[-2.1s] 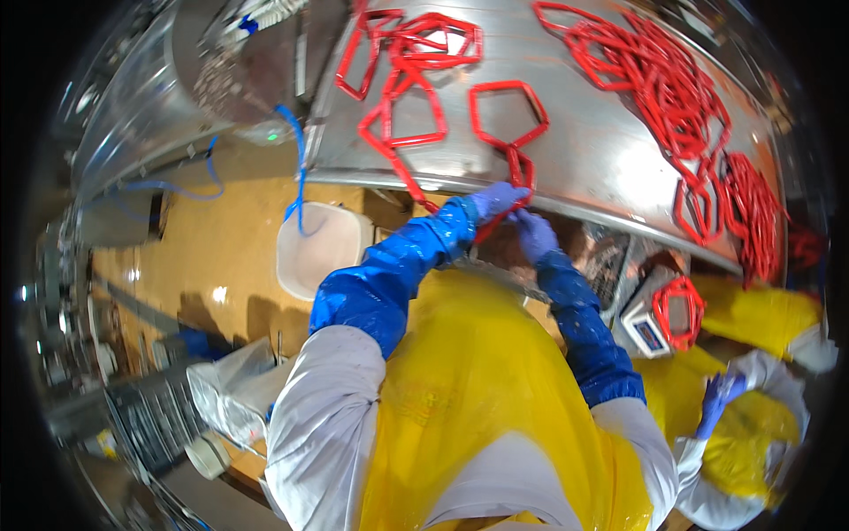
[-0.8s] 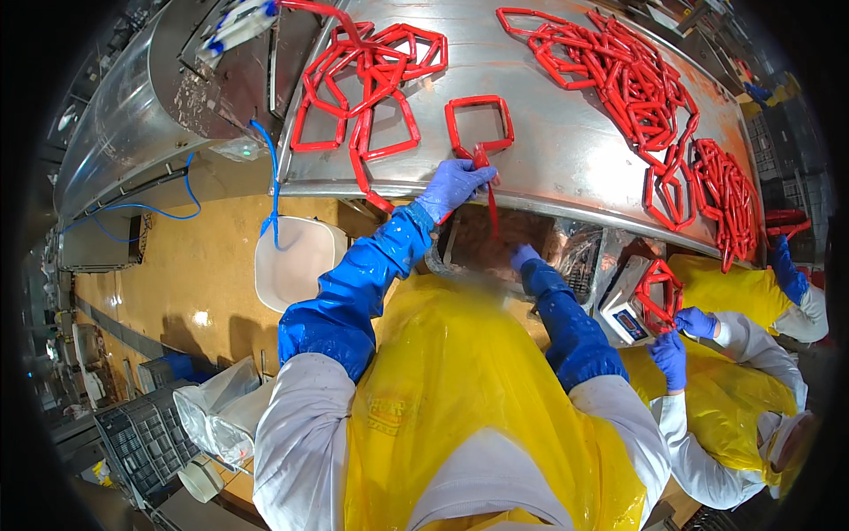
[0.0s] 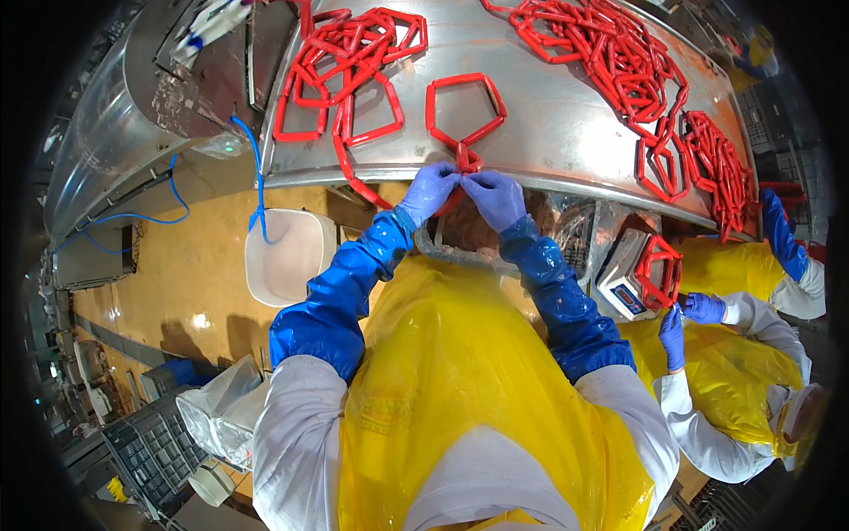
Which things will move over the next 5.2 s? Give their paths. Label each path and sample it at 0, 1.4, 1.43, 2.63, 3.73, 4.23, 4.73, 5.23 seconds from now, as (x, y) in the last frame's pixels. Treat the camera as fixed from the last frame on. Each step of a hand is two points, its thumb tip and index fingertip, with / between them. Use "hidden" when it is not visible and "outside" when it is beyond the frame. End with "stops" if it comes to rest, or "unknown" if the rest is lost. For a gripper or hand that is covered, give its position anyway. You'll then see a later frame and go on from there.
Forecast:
left hand: (461, 179)/(462, 178) (250, 144)/(244, 152) (250, 143)/(244, 151) (386, 317)/(386, 306) (343, 261)/(330, 259) (320, 250)/(320, 262) (323, 253)/(326, 262) (328, 255)/(330, 262)
right hand: (470, 182)/(471, 180) (494, 263)/(499, 265) (490, 260)/(495, 261) (507, 315)/(508, 314) (517, 163)/(523, 162) (491, 176)/(494, 169) unknown

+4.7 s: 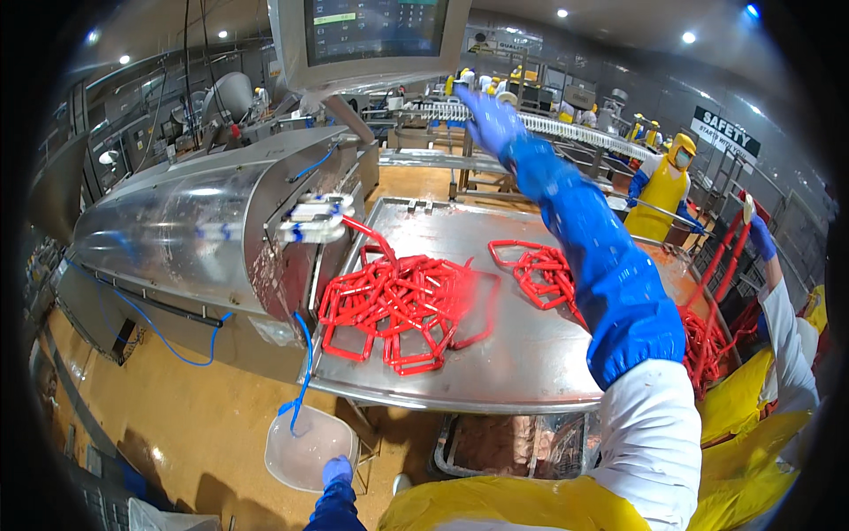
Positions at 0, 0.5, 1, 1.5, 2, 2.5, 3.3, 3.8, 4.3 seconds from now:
left hand: (341, 456)/(341, 465) (345, 460)/(344, 466) (375, 429)/(381, 438) (440, 481)/(442, 474) (575, 425)/(584, 399) (329, 438)/(320, 435) (374, 493)/(364, 482) (358, 468)/(342, 464) (359, 465)/(347, 466)
right hand: (473, 125)/(461, 95) (435, 28)/(437, 1) (420, 404)/(417, 408) (481, 441)/(475, 433) (468, 338)/(467, 334) (499, 419)/(497, 419) (519, 493)/(518, 487) (521, 396)/(524, 397) (524, 396)/(528, 401)

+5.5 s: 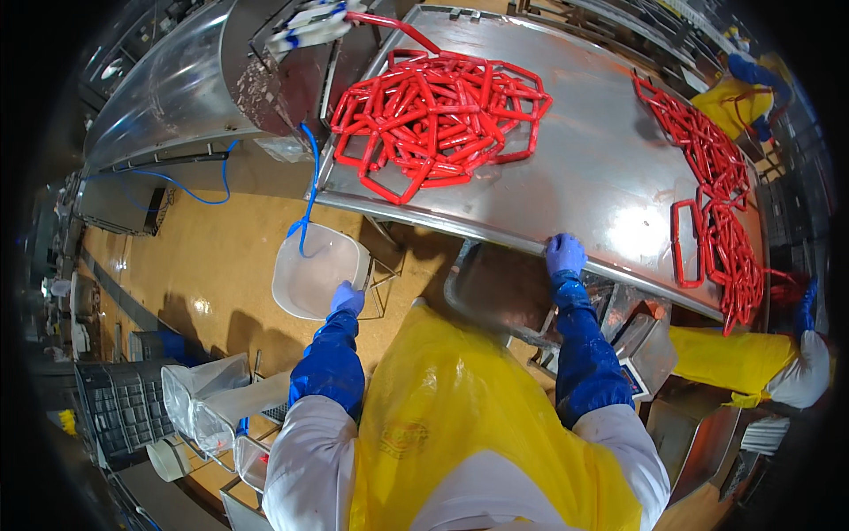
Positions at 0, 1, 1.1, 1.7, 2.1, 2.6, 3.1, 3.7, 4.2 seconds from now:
long chain of red sausage links: (435, 117) (435, 117) (435, 117) (435, 117) (435, 117) (435, 117) (435, 117) (442, 107) (459, 120)
left hand: (361, 291)/(351, 289) (358, 295)/(349, 292) (357, 295)/(348, 292) (358, 291)/(350, 288) (359, 290)/(349, 286) (346, 283)/(341, 289) (356, 235)/(350, 233) (435, 96)/(423, 96) (515, 202)/(513, 207)
right hand: (554, 239)/(559, 240) (553, 242)/(558, 244) (553, 242)/(558, 244) (554, 239)/(559, 240) (554, 239)/(558, 240) (555, 239)/(560, 240) (548, 239)/(552, 239) (507, 289)/(507, 285) (517, 264)/(513, 262)

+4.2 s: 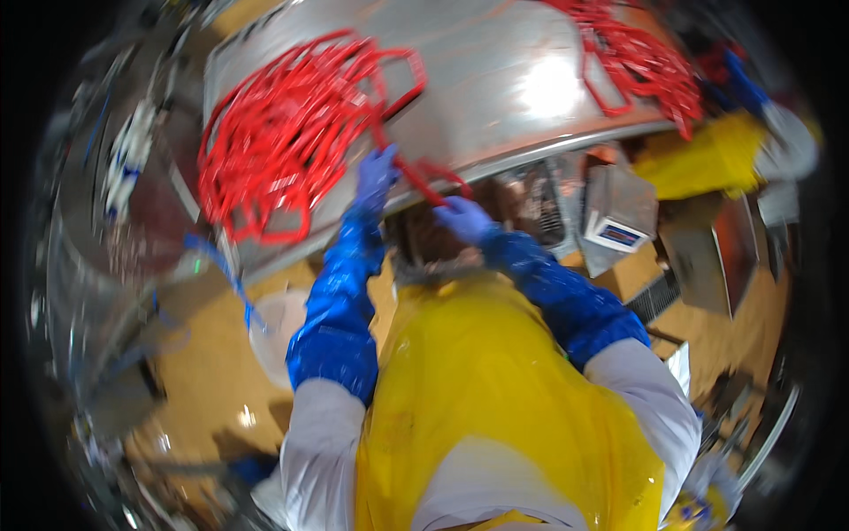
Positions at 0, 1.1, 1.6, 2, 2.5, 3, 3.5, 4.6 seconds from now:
long chain of red sausage links: (292, 133) (282, 145) (293, 138) (283, 152) (279, 154) (285, 135) (292, 121) (290, 137)
left hand: (394, 159)/(396, 164) (361, 147)/(378, 152) (440, 168)/(448, 183) (440, 211)/(452, 223) (442, 234)/(446, 234) (278, 150)/(268, 160) (342, 84)/(333, 81) (472, 191)/(473, 200)
right hand: (435, 212)/(431, 212) (470, 255)/(457, 263) (488, 233)/(478, 246) (495, 251)/(493, 265) (483, 267)/(488, 287) (536, 223)/(518, 235) (587, 163)/(571, 160) (474, 189)/(485, 198)

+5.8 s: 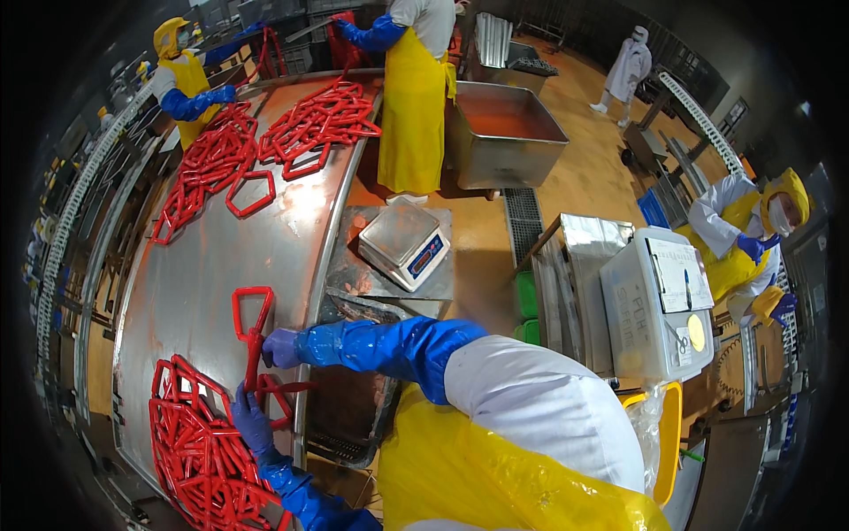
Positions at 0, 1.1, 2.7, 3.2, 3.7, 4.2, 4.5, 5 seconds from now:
long chain of red sausage links: (206, 445) (201, 465) (210, 480) (210, 485) (195, 466) (211, 447) (203, 412) (208, 273)
left hand: (250, 395)/(242, 386) (310, 393)/(315, 394) (300, 430)/(301, 428) (312, 428)/(294, 419) (135, 476)/(124, 484) (207, 492)/(208, 502) (194, 437)/(193, 440) (231, 291)/(213, 283)
right hand: (279, 366)/(262, 360) (322, 400)/(321, 403) (301, 422)/(295, 419) (299, 423)/(301, 422) (285, 357)/(283, 347) (297, 348)/(298, 337) stops

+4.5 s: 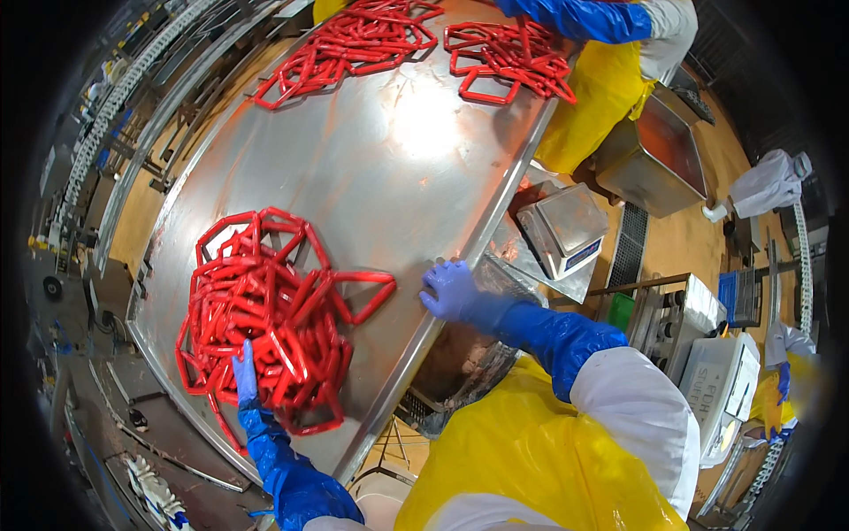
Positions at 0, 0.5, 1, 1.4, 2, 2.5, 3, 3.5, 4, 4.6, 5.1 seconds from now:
long chain of red sausage links: (265, 325) (342, 169) (376, 139) stops
left hand: (243, 351)/(237, 349) (373, 205)/(344, 184) (273, 503)/(264, 509) (273, 498)/(272, 497) (384, 479)/(380, 486) (401, 474)/(387, 479) stops
right hand: (424, 297)/(430, 284) (424, 294)/(433, 283) (430, 278)/(441, 272) (411, 295)/(425, 285) (414, 334)/(418, 325) (407, 322)/(415, 310) (408, 310)/(415, 300) (408, 311)/(415, 300) stops

